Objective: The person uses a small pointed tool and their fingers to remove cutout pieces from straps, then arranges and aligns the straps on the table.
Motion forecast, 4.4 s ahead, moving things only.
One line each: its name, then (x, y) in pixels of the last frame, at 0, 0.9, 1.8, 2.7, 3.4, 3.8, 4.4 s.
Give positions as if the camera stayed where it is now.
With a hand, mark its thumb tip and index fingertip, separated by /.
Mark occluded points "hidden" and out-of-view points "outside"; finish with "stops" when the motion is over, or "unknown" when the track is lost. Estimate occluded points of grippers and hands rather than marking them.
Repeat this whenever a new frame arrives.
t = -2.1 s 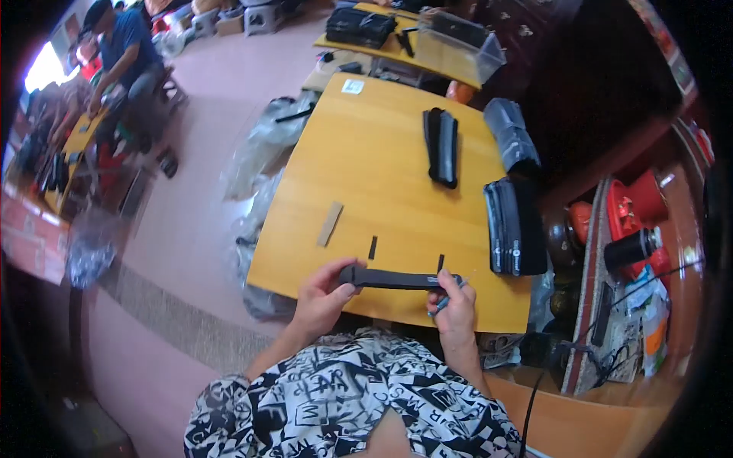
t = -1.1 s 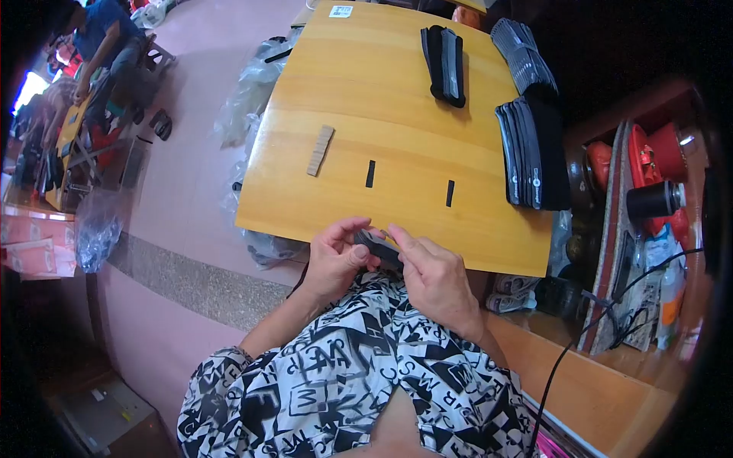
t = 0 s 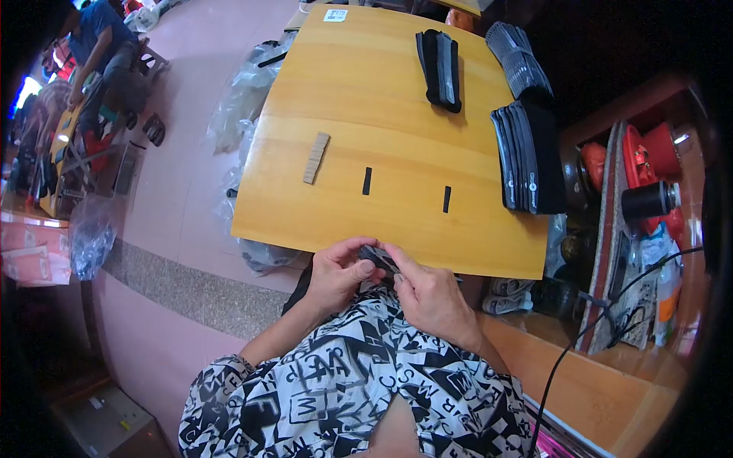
bundle of dark gray straps: (385, 261) (401, 265) (405, 267) (415, 278) (393, 255) (392, 274) (183, 248)
small pointed tool: (387, 262) (388, 271) hidden hidden (452, 236) (383, 236) (632, 160)
left hand: (370, 264)/(374, 241) (372, 268)/(376, 243) (387, 280)/(383, 253) (405, 292)/(409, 263) (360, 234)/(360, 218) (371, 257)/(367, 228) (153, 266)/(152, 252)
right hand: (406, 277)/(392, 248) (402, 289)/(390, 254) (403, 293)/(390, 267) (416, 300)/(402, 279) (457, 238)/(438, 223) (373, 246)/(377, 244) (617, 152)/(594, 168)

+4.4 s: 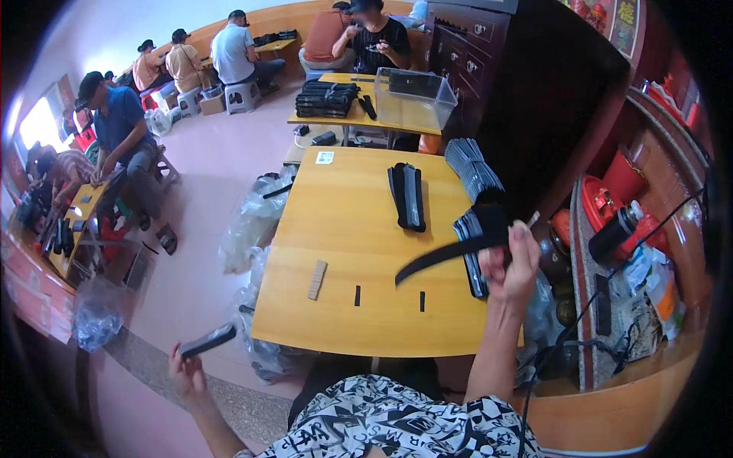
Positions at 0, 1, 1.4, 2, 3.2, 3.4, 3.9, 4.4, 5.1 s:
bundle of dark gray straps: (208, 341) (386, 348) (383, 345) (379, 341) (392, 368) (393, 367) (368, 365) stops
small pointed tool: (529, 224) (411, 215) (403, 235) (386, 277) (375, 375) (375, 375) (374, 377) hidden hidden
black strap with slotted end: (451, 250) (387, 243) stops
left hand: (180, 350)/(180, 339) (349, 330)/(350, 317) (349, 330)/(349, 317) (343, 333)/(345, 317) (367, 377)/(362, 356) stops
right hand: (513, 225)/(502, 244) (403, 226)/(418, 206) (394, 222)/(403, 212) (389, 287)/(389, 270) (391, 386)/(377, 364) (391, 386)/(377, 362) (381, 386)/(367, 364) stops

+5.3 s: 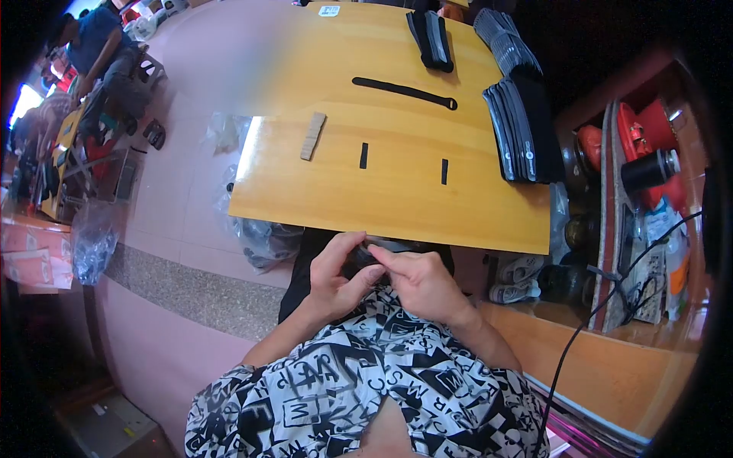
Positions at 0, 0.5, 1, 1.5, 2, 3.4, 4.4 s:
bundle of dark gray straps: (380, 246) (379, 262) (356, 262) (286, 212) (245, 242) (397, 246) (374, 249)
small pointed tool: hidden hidden (371, 247) (499, 184) (454, 41) (382, 264) hidden
black strap with slotted end: hidden hidden hidden (382, 182) (390, 50) (406, 90) (406, 90)
left hand: (373, 263)/(365, 236) (357, 253)/(349, 222) (358, 272)/(347, 233) (223, 202)/(221, 192) (185, 249)/(184, 239) (352, 260)/(353, 230) (359, 267)/(356, 240)
right hand: (389, 270)/(374, 248) (411, 255)/(395, 234) (363, 266)/(381, 265) (455, 182)/(463, 201) (439, 28)/(434, 39) (395, 272)/(381, 243) (386, 276)/(372, 247)

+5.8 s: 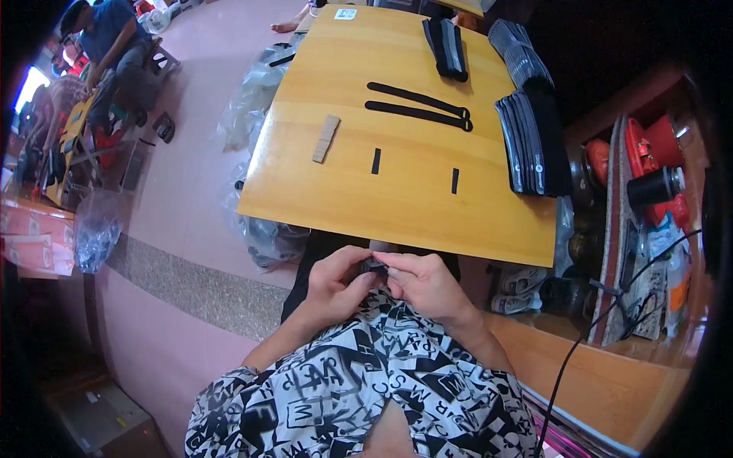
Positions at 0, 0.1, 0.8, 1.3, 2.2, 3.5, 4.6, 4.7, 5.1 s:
bundle of dark gray straps: (370, 267) (373, 271) (366, 276) (344, 244) (343, 248) (397, 267) (395, 261) stops
small pointed tool: (389, 270) (390, 273) (388, 270) (429, 188) (471, 90) (374, 280) stops
black strap with slotted end: hidden hidden hidden (387, 218) (416, 74) stops
left hand: (371, 275)/(374, 254) (365, 275)/(373, 256) (365, 283)/(371, 265) (267, 210)/(265, 196) (279, 241)/(280, 216) (352, 269)/(360, 246) stops
right hand: (390, 274)/(376, 257) (394, 278)/(377, 259) (377, 278)/(390, 282) (430, 211)/(433, 229) (460, 82)/(459, 93) (385, 288)/(374, 246) stops

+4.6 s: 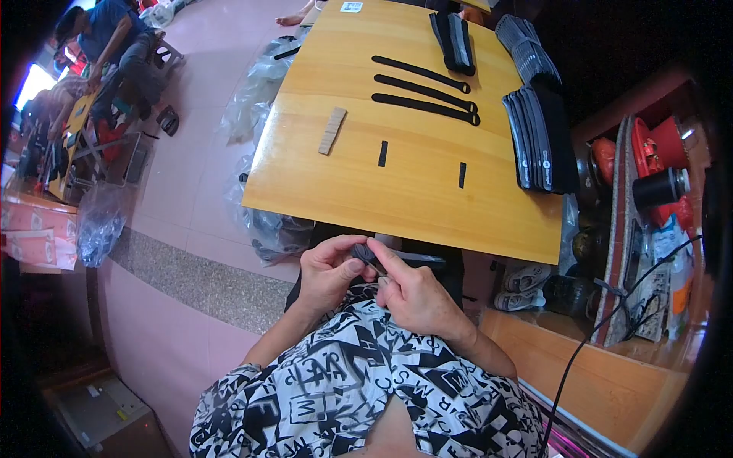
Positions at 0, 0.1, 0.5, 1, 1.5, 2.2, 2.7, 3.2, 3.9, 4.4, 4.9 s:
bundle of dark gray straps: (401, 255) (400, 255) (396, 254) (404, 256) (399, 250) (378, 253) (376, 258) (368, 261) (365, 265) (360, 252) (223, 210)
small pointed tool: (379, 273) (378, 273) (378, 275) (381, 280) (383, 278) (383, 282) (383, 279) (384, 268) (385, 253) (374, 253) (608, 87)
left hand: (359, 263)/(363, 237) (359, 265)/(363, 238) (359, 267)/(362, 240) (360, 271)/(365, 241) (366, 271)/(367, 239) (373, 268)/(369, 243) (374, 268)/(373, 245) (376, 270)/(373, 242) (371, 276)/(364, 237) (355, 244)/(356, 228) (183, 227)/(182, 216)
right hand: (393, 283)/(376, 241) (393, 283)/(375, 242) (391, 286)/(375, 242) (388, 293)/(381, 242) (395, 290)/(384, 243) (385, 289)/(381, 241) (387, 280)/(379, 246) (387, 279)/(375, 248) (373, 275)/(387, 267) (373, 256)/(386, 262) (619, 90)/(605, 91)

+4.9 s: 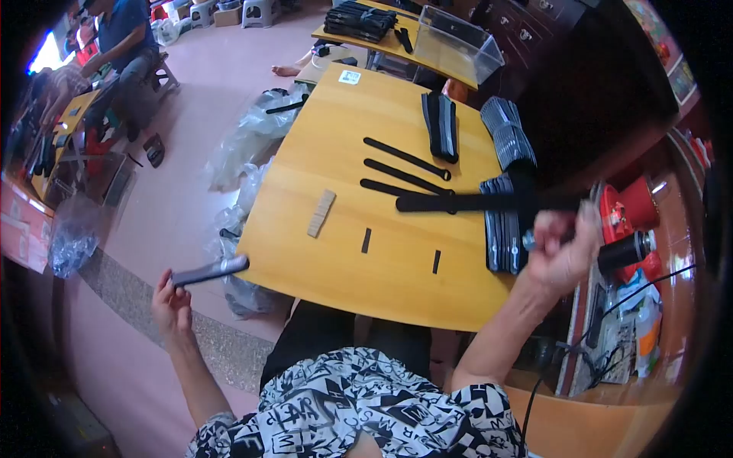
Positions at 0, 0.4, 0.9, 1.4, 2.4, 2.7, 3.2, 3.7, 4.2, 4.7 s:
bundle of dark gray straps: (210, 271) (299, 299) (352, 311) (363, 333) (355, 340) (353, 337) (353, 339) (349, 335) (349, 340) (357, 339)
small pointed tool: (578, 211) (425, 93) (417, 149) (373, 335) (366, 353) stops
black strap with slotted end: (487, 203) (374, 95) (380, 124) stops
left hand: (170, 281)/(169, 270) (238, 300)/(238, 282) (293, 299)/(305, 280) (338, 329)/(348, 313) (350, 348)/(353, 326) (349, 346)/(350, 328) (350, 346)/(351, 330) (349, 344)/(350, 329) (348, 347)/(349, 331) (356, 349)/(355, 332)
right hand: (587, 213)/(574, 215) (411, 87)/(407, 95) (415, 154)/(408, 157) (383, 344)/(374, 329) (377, 360)/(367, 337) (371, 362)/(363, 334) (374, 361)/(361, 332) (374, 361)/(362, 332) (370, 360)/(358, 335) (371, 355)/(359, 334)

